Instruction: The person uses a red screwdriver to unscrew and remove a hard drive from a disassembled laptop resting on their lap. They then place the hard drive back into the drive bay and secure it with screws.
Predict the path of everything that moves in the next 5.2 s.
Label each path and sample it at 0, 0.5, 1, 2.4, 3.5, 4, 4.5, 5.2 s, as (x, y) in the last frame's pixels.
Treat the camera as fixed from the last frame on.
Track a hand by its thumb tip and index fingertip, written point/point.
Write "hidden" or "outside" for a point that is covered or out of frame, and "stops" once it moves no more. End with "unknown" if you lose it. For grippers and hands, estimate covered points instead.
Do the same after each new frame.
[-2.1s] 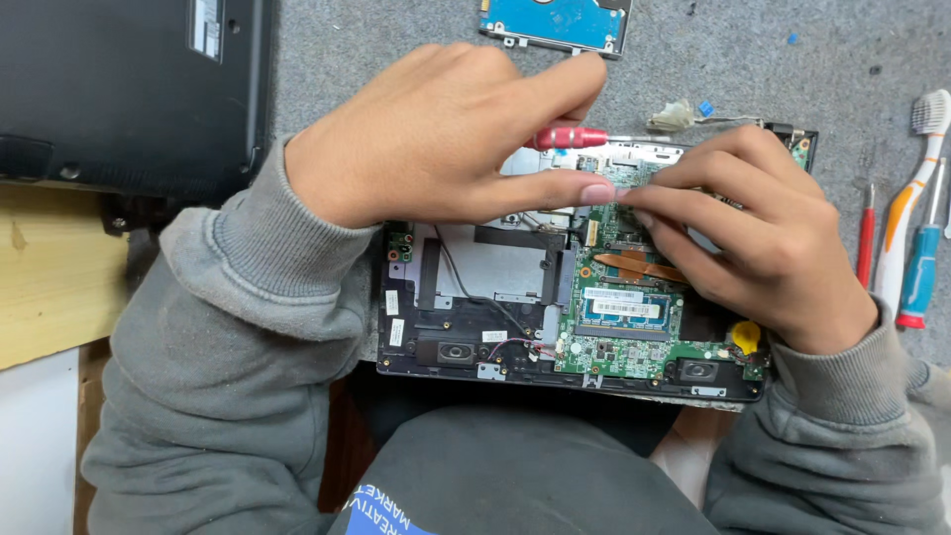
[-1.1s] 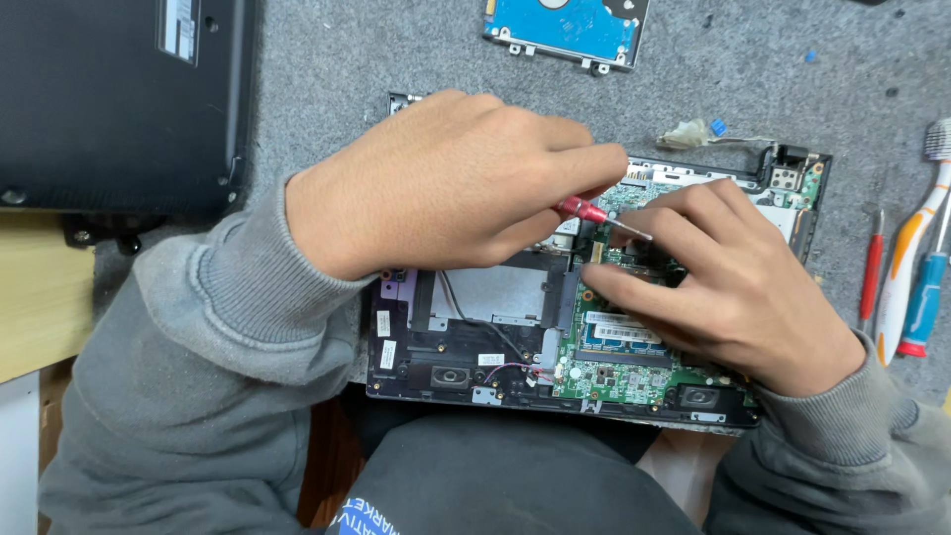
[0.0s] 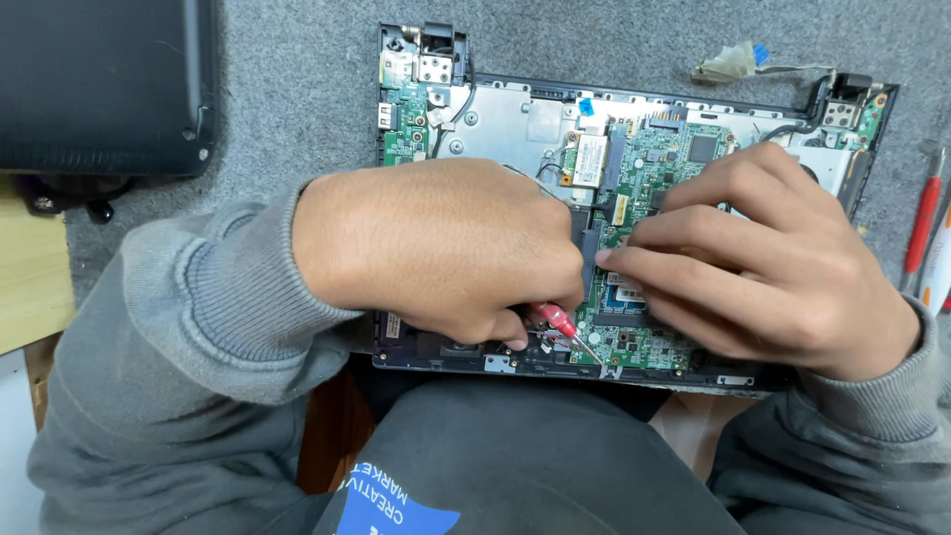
red precision screwdriver: (554, 317) (535, 313) (515, 305) (550, 214) (625, 214) (615, 221) (591, 196) (544, 145)
thin black cable with white connector: hidden hidden hidden (589, 216) hidden (652, 187) (592, 208) (476, 246)
left hand: (519, 339)/(511, 300) (508, 312)/(504, 302) (501, 311)/(489, 305) (542, 217)/(552, 203) (639, 188)/(631, 166) (613, 151)/(653, 169) unknown
right hand: (634, 289)/(611, 252) (653, 256)/(640, 236) (649, 260)/(652, 253) (592, 268)/(610, 220) (652, 175)/(659, 174) (656, 188)/(676, 166) (718, 144)/(715, 140) (700, 149)/(716, 150)

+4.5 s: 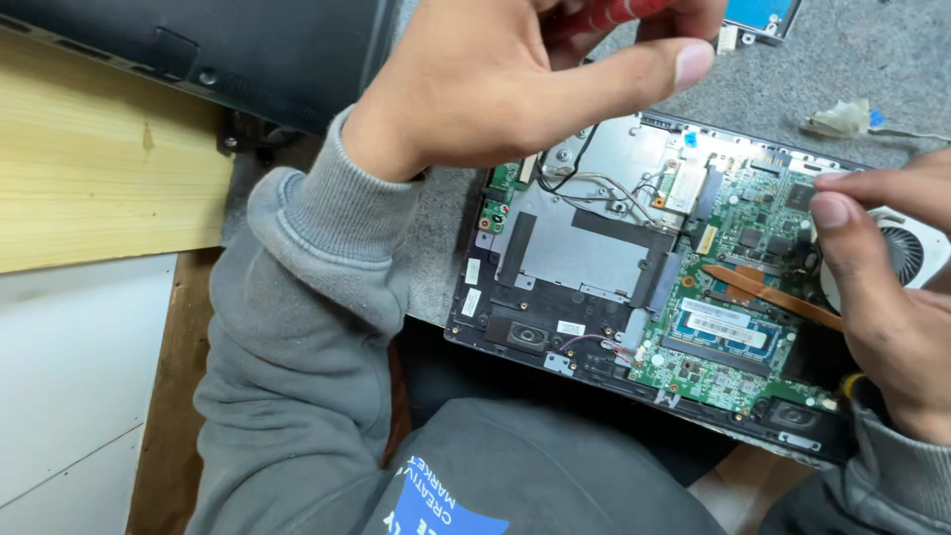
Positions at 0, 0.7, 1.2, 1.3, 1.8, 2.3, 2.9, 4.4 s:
red precision screwdriver: (705, 195) (681, 132) (623, 128) (635, 106) (649, 105) (667, 74) (680, 160) (702, 188)
thin black cable with white connector: (702, 211) (593, 216) (558, 228) (571, 220) (583, 215) (584, 181) (604, 224) (745, 205)
right hand: (827, 188)/(824, 185) (808, 189)/(826, 191) (799, 189)/(806, 194) (810, 177)/(819, 187) (801, 179)/(813, 187) (797, 182)/(806, 186) (806, 180)/(812, 179) (806, 220)/(801, 202)

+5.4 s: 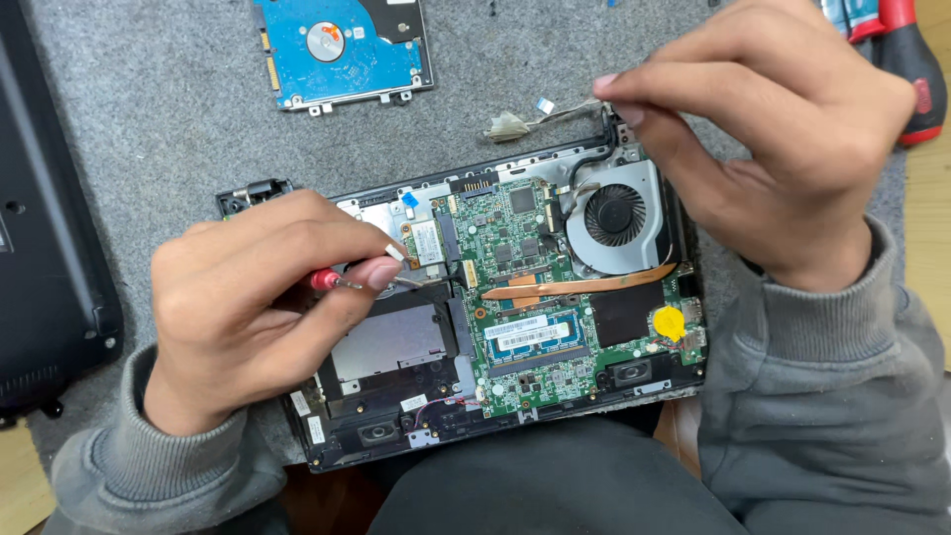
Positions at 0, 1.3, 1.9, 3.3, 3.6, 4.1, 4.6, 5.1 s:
red precision screwdriver: (322, 279) (369, 223) (426, 225) (446, 211) (434, 206) (430, 207) (427, 210) (435, 219)
thin black cable with white connector: (371, 260) (365, 283) hidden hidden hidden hidden hidden hidden
left hand: (386, 250)/(383, 264) (361, 207)/(384, 197) (409, 211)/(407, 209) (428, 216)/(400, 216) (424, 213)/(400, 221) (425, 211)/(401, 221) (423, 210)/(410, 212) (433, 215)/(405, 221)
right hand: (615, 80)/(607, 90) (559, 153)/(540, 152) (549, 154)/(532, 154) (509, 198)/(461, 199) (505, 178)/(483, 208) (491, 193)/(466, 202) (486, 192)/(472, 197) (495, 188)/(462, 195)

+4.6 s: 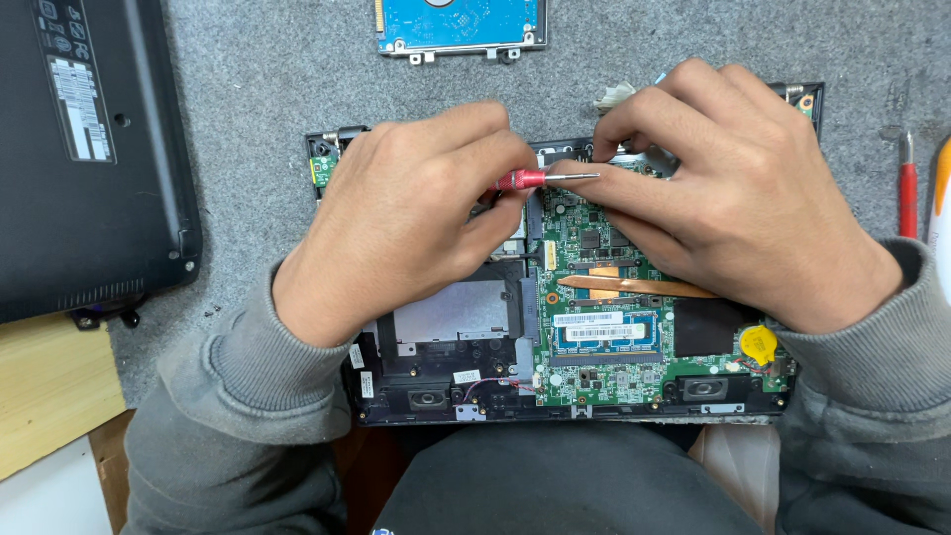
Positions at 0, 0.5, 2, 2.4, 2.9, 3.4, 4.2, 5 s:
red precision screwdriver: (519, 180) (525, 190) (519, 219) (506, 213) (493, 185) (502, 176) (448, 185) hidden
left hand: (514, 180)/(501, 180) (522, 186)/(494, 188) (487, 199)/(530, 187) (506, 204)/(528, 186) (522, 190)/(510, 187) (494, 180)/(501, 151) (466, 171)/(468, 198) (480, 169)/(478, 188)
right hand: (585, 169)/(568, 172) (595, 166)/(558, 169) (594, 163)/(552, 166) (602, 152)/(550, 158) (545, 172)/(555, 156) (544, 183)/(553, 159) stops

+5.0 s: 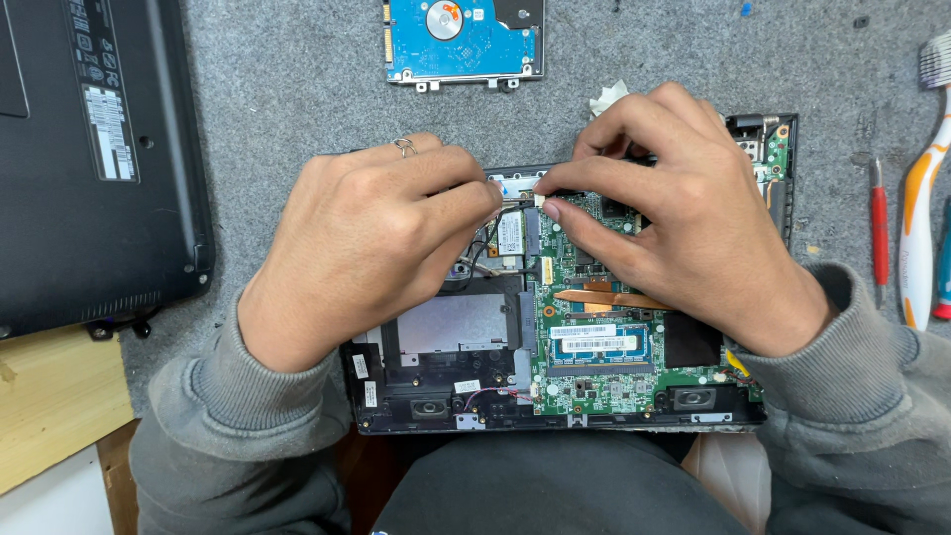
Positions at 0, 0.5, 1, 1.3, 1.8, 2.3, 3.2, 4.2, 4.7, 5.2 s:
thin black cable with white connector: (474, 262) (475, 263) (475, 264) (475, 265) (473, 267) (477, 264) (461, 272) stops
left hand: (480, 188)/(477, 205) (479, 184)/(485, 202) (477, 181)/(474, 200) (485, 189)/(474, 207) (492, 194)/(486, 199) (448, 188)/(488, 163) (457, 190)/(463, 202) (463, 188)/(461, 202) (449, 185)/(457, 197) (458, 186)/(460, 202)
right hand: (540, 202)/(543, 181) (543, 202)/(541, 185) (569, 177)/(551, 158) (568, 187)/(552, 176) (565, 184)/(549, 176) (548, 211)/(529, 178) (541, 205)/(533, 180) (545, 199)/(538, 177) (542, 200)/(533, 178) (543, 199)/(529, 182)

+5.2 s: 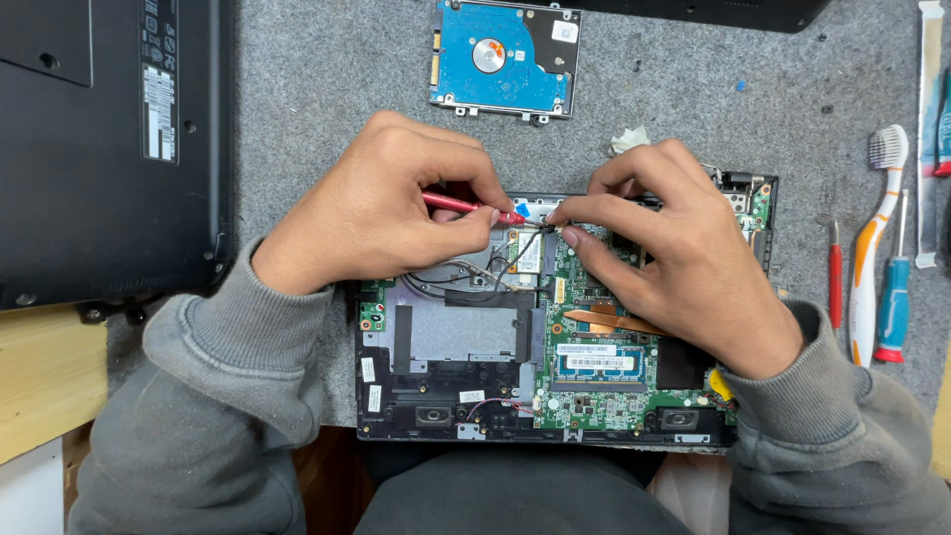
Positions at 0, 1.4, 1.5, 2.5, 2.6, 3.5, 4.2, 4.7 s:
red precision screwdriver: (464, 207) (459, 211) (460, 212) (465, 229) (465, 231) (468, 249) stops
thin black cable with white connector: (483, 290) (482, 293) (483, 292) (492, 280) (493, 282) stops
left hand: (496, 209)/(496, 224) (494, 214)/(495, 224) (495, 212)/(496, 226) (494, 230)/(495, 249) (498, 228)/(493, 250) (495, 244)/(505, 260) (485, 237)/(487, 246) (493, 238)/(498, 246)

